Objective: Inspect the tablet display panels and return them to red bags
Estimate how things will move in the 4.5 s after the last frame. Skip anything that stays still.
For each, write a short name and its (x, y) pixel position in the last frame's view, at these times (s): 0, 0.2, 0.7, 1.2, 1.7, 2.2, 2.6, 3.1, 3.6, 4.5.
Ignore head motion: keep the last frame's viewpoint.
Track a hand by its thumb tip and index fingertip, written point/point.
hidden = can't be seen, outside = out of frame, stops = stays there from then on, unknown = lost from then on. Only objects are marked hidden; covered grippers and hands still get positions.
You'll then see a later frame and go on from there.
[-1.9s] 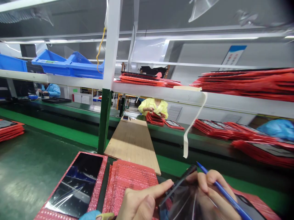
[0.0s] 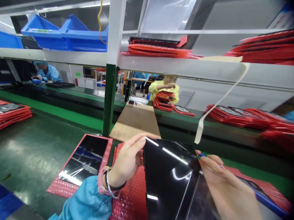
black tablet display panel: (177, 186) (174, 184) (174, 187) (174, 187) (174, 185) (175, 186) (140, 182) (155, 194) stops
blue pen: (243, 185) (248, 192) (245, 193) (203, 157) (229, 183) (232, 183) (216, 144) (206, 154) (199, 157) (198, 151)
strip of cream masking tape: (218, 102) (218, 102) (218, 102) (218, 102) (218, 102) (218, 102) (214, 104) (217, 101) (216, 103) (237, 104)
left hand: (149, 137)/(156, 139) (146, 135)/(153, 135) (146, 135)/(153, 135) (148, 136)/(154, 135) (149, 137)/(156, 138) (150, 142)/(150, 136) (135, 144)/(134, 143) (185, 140)/(181, 140) (179, 138)/(177, 138) (179, 133)/(176, 132)
right hand: (208, 164)/(219, 166) (209, 165)/(223, 166) (207, 164)/(217, 164) (202, 161)/(210, 157) (186, 157)/(200, 150) (193, 154)/(199, 149) (210, 129)/(208, 127) (184, 135)/(179, 131) (183, 136)/(179, 133) (188, 135)/(186, 133)

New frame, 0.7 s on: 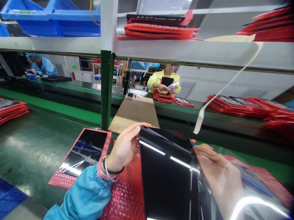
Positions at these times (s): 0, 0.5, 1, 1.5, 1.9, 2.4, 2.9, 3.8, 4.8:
black tablet display panel: (172, 177) (172, 178) (172, 176) (173, 176) (138, 173) (153, 184) stops
blue pen: (243, 180) (203, 147) (228, 171) (231, 171) (215, 133) (205, 143) (198, 147) (197, 141) (198, 150)
strip of cream masking tape: (225, 87) (225, 87) (225, 87) (225, 87) (217, 92) (220, 88) (219, 90) (242, 89) (281, 82)
left hand: (144, 127)/(151, 126) (145, 128)/(152, 127) (146, 129)/(154, 129) (148, 134)/(148, 127) (133, 137)/(132, 136) (184, 130)/(181, 130) (178, 128)/(176, 129) (178, 123)/(175, 123) (180, 131)/(179, 136)
right hand: (206, 153)/(216, 153) (201, 150)/(209, 146) (185, 147)/(200, 139) (193, 144)/(199, 139) (210, 118)/(209, 117) (184, 125)/(178, 121) (182, 126)/(178, 124) (187, 125)/(186, 123) (193, 132)/(186, 134)

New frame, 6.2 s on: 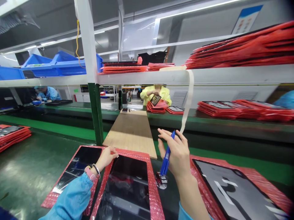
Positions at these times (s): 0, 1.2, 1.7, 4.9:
blue pen: (168, 155) (145, 189) (142, 195) (158, 186)
left hand: (120, 152)/(119, 149) (107, 175)/(107, 170) (117, 163)/(121, 156) (124, 121)/(131, 114)
right hand: (160, 139)/(156, 135) (133, 183)/(131, 177) (131, 197)/(127, 188) (149, 181)/(144, 179)

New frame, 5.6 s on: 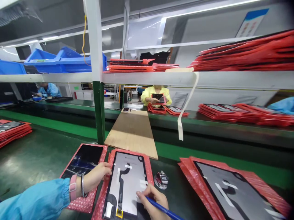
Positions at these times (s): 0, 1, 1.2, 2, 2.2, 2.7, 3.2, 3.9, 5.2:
black tablet display panel: (127, 186) (129, 183) (133, 175) (134, 148) (134, 148) (134, 153) (134, 152) (137, 156) (137, 151)
blue pen: (163, 209) (169, 199) (181, 197) (203, 180) (194, 177) (205, 182) (198, 180) (214, 178) (195, 173)
left hand: (112, 175)/(114, 167) (130, 171)/(127, 167) (129, 163)/(126, 152) (119, 127)/(117, 121) (121, 131)/(118, 124) (122, 129)/(121, 123) (125, 133)/(121, 128) (125, 130)/(126, 125) (122, 135)/(123, 125)
right hand: (136, 190)/(143, 202) (144, 181)/(148, 193) (155, 175)/(158, 182) (161, 153)/(154, 148) (156, 148)/(159, 159) (160, 152)/(164, 168) (158, 149)/(170, 167) (162, 148)/(171, 167) (155, 157)/(156, 148)

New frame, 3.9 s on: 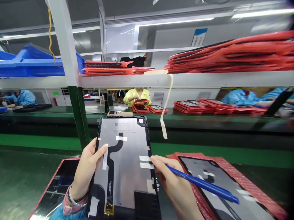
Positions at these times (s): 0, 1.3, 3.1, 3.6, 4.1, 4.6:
black tablet display panel: (125, 170) (123, 164) (145, 153) (113, 140) stops
blue pen: (202, 183) (185, 181) (196, 190) (170, 182) (165, 185) (164, 186)
left hand: (108, 142)/(109, 134) (106, 148)/(106, 136) (109, 146)/(110, 150) (79, 146)/(78, 146) (75, 147)/(76, 147) (78, 138)/(77, 139)
right hand: (149, 156)/(161, 177) (144, 169)/(143, 156) (175, 167)/(160, 147) (148, 166)/(154, 140) (142, 172)/(155, 143) (140, 179)/(152, 142)

